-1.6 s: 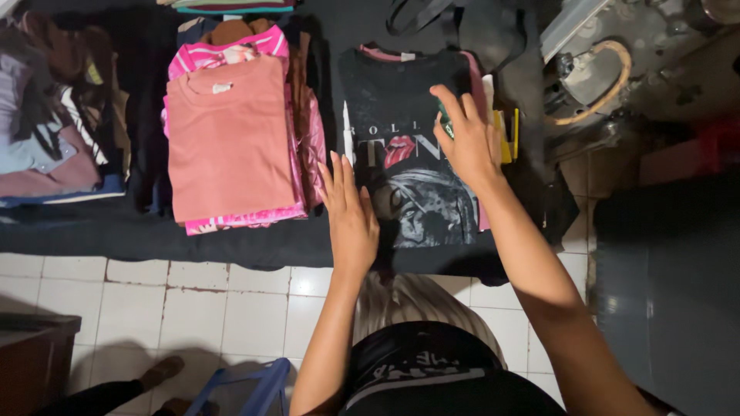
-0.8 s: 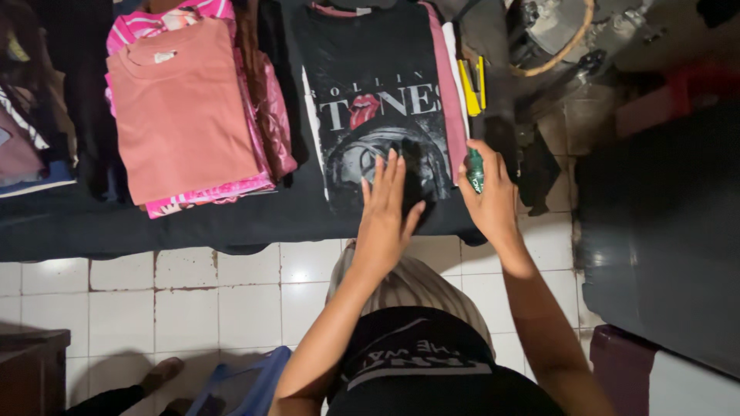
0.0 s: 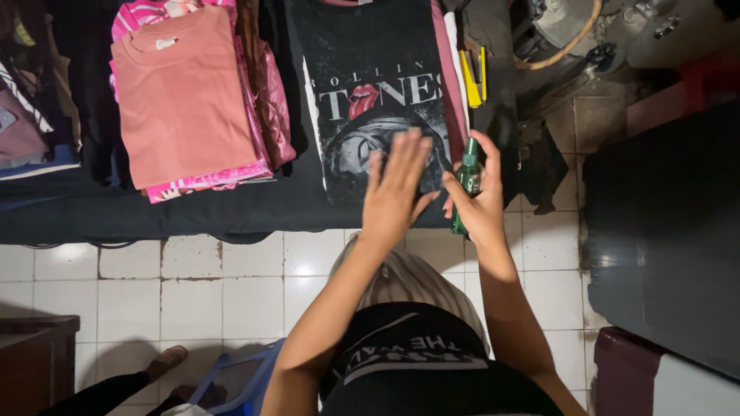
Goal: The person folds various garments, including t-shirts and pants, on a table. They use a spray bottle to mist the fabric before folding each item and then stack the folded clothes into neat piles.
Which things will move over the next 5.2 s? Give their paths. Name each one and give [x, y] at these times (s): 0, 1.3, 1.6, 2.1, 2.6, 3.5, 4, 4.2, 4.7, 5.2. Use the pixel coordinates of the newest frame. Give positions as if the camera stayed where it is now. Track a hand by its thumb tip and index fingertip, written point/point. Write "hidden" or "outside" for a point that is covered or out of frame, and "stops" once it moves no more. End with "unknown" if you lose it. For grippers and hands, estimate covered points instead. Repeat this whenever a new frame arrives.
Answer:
green spray bottle: [467, 185] [409, 121] [461, 138] [535, 202] [509, 203] outside [464, 151] [474, 159] [492, 161] [467, 146]
black Rolling Stones t-shirt: [372, 98] [345, 72] [346, 72] [381, 105] [386, 117] outside [383, 62] [389, 77] [385, 91] [385, 96]
left hand: [426, 195]/[425, 143] [301, 102]/[292, 68] [309, 105]/[300, 71] [418, 145]/[422, 108] [426, 222]/[424, 218] [314, 3]/outside [338, 156]/[336, 150] [340, 169]/[335, 163] [331, 186]/[328, 185] [398, 219]/[408, 217]
right hand: [445, 176]/[475, 132] [413, 128]/[427, 99] [443, 140]/[460, 114] [477, 188]/[510, 158] [464, 178]/[471, 169] outside [455, 146]/[461, 129] [465, 157]/[471, 141] [473, 149]/[502, 128] [451, 166]/[466, 159]

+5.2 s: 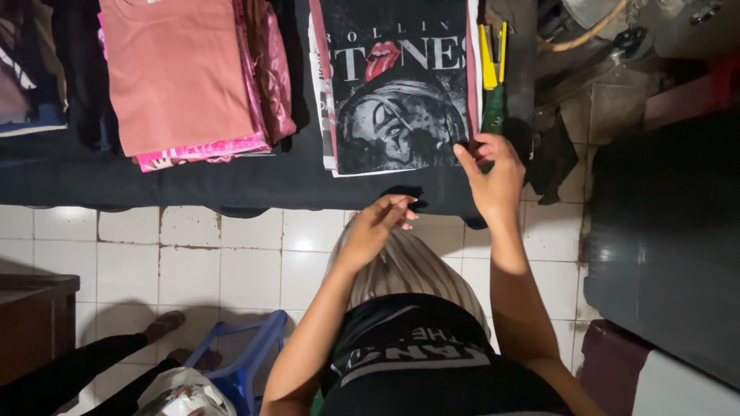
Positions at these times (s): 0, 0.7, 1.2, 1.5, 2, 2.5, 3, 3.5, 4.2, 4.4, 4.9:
black Rolling Stones t-shirt: [395, 69] [395, 69] [386, 57] [391, 57] [397, 40] [400, 29] outside outside outside outside outside
mauve printed t-shirt: [472, 81] [472, 81] [457, 68] [461, 73] [473, 53] [403, 48] outside outside outside outside outside
left hand: [402, 203]/[413, 201] [378, 185]/[390, 175] [382, 190]/[391, 175] [310, 143]/[332, 135] [338, 113]/[331, 93] [356, 36]/[335, 42] outside outside outside outside outside
right hand: [460, 149]/[476, 142] [464, 146]/[475, 136] [395, 156]/[392, 138] [401, 162]/[407, 146] [502, 111]/[472, 102] [442, 35]/[444, 16] outside outside outside outside outside

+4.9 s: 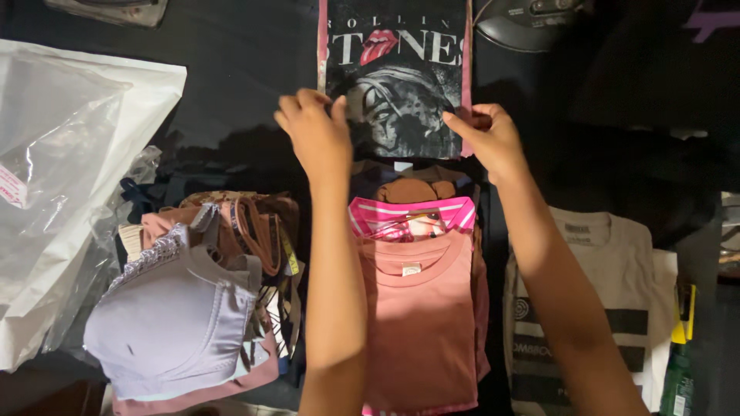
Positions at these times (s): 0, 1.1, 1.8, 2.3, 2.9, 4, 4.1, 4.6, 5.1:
green spray bottle: [678, 384] [678, 384] [678, 384] [678, 384] [678, 384] [678, 384] [678, 384] [665, 380] [652, 376]
black Rolling Stones t-shirt: [394, 58] [387, 56] [388, 22] [455, 195] stops
mauve printed t-shirt: [467, 69] [454, 73] [458, 62] [467, 49] [467, 49] hidden hidden hidden hidden
left hand: [348, 98]/[324, 100] [305, 38]/[328, 79] [332, 48]/[302, 33] [379, 56]/[338, 38] [386, 66]/[368, 36] [626, 386]/[617, 341] [630, 387]/[611, 342] [629, 392]/[607, 351] outside
right hand: [445, 116]/[460, 111] [460, 52]/[446, 60] [450, 26]/outside [419, 67]/[446, 30] [422, 85]/[443, 41] [704, 390]/[705, 371] [704, 399]/[730, 387] outside/[727, 389] outside/[693, 387]

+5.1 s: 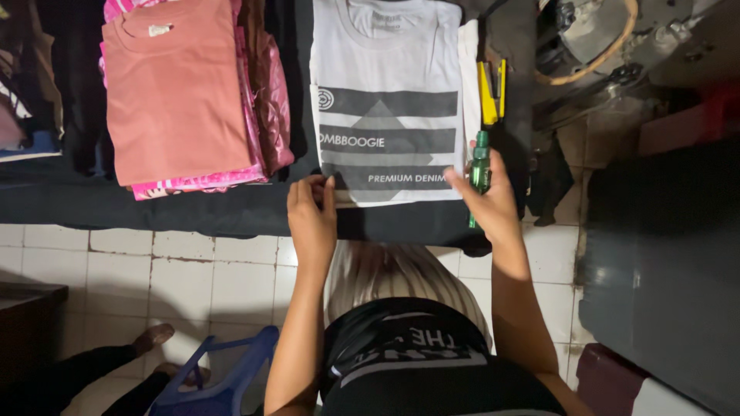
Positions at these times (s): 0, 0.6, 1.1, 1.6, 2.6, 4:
green spray bottle: [479, 176] [470, 158] [432, 107] [427, 55] [409, 104] [466, 158]
white t-shirt with gray stripes: [388, 98] [372, 97] [374, 76] stops
left hand: [334, 181]/[320, 178] [320, 184]/[310, 186] [338, 99]/[346, 52] [339, 36]/outside [309, 110]/[302, 63] [401, 152]/[378, 106]
right hand: [456, 169]/[466, 146] [442, 152]/[466, 119] [399, 93]/[422, 54] [403, 37]/outside [390, 92]/[384, 54] [458, 139]/[465, 110]

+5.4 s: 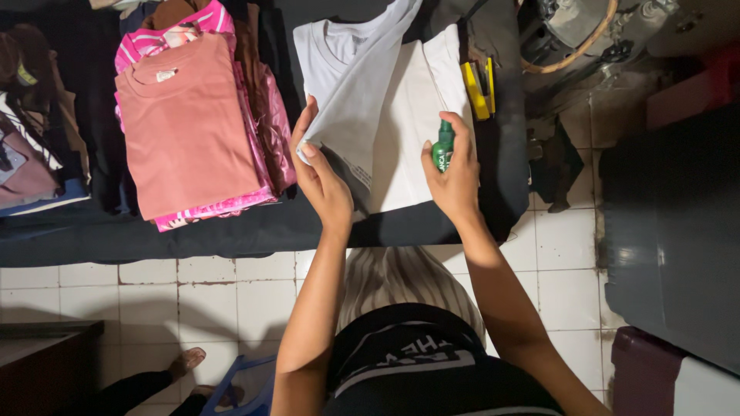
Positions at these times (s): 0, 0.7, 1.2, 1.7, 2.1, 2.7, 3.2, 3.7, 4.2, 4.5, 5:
green spray bottle: [443, 148] [477, 170] [464, 205] [468, 199] [504, 196] [465, 54] [442, 3] stops
white t-shirt with gray stripes: [349, 104] [370, 106] [375, 120] [371, 123] [371, 131] [371, 131] [378, 125] [379, 127] outside outside outside
cream folded garment: [414, 121] [414, 121] [414, 121] [414, 121] [414, 121] [414, 121] [452, 94] [443, 72] outside outside outside
left hand: [306, 144]/[308, 109] [351, 155]/[357, 119] [385, 161]/[397, 126] [398, 165]/[408, 128] [447, 198]/[435, 159] [379, 180]/[349, 152] [348, 182]/[307, 174] [338, 168]/[310, 146] [83, 57]/[41, 2] outside outside
right hand: [426, 145]/[448, 112] [465, 169]/[489, 136] [454, 202]/[469, 174] [456, 193]/[482, 166] [480, 184]/[521, 151] [446, 70]/[468, 35] [441, 148]/[461, 142] [433, 137]/[431, 110] [260, 32]/outside outside outside

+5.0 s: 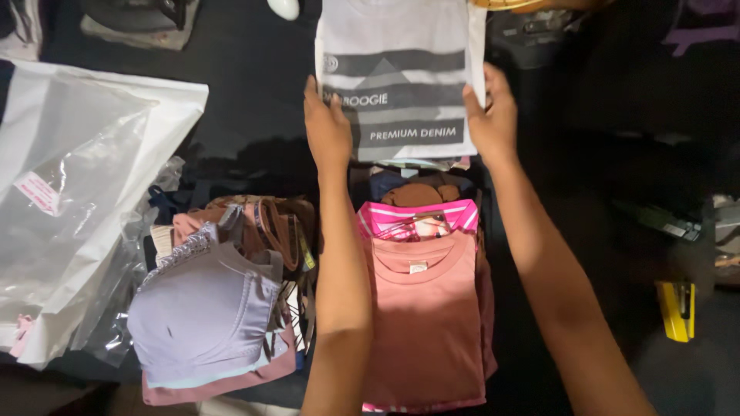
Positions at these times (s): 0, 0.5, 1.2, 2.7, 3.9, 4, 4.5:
green spray bottle: [661, 221] [661, 221] [661, 221] [661, 221] [661, 221] [641, 228] [567, 307]
white t-shirt with gray stripes: [397, 64] [392, 99] stops
cream folded garment: [476, 52] [469, 66] [469, 66] [469, 66] [469, 66] [469, 66] hidden
stack of pink folded shirts: [423, 317] [423, 317] [423, 317] [443, 319] [483, 335] stops
left hand: [337, 91]/[308, 72] [374, 57]/[365, 31] [348, 98]/[325, 82] [435, 383]/[401, 347] [576, 351]/[564, 312] [576, 349]/[563, 310] [546, 343]/[525, 313]
right hand: [466, 89]/[475, 69] [405, 85]/[416, 44] [439, 110]/[457, 76] [496, 363]/[526, 309] [643, 275]/[657, 240] [635, 262]/[645, 235] [635, 336]/[601, 307]

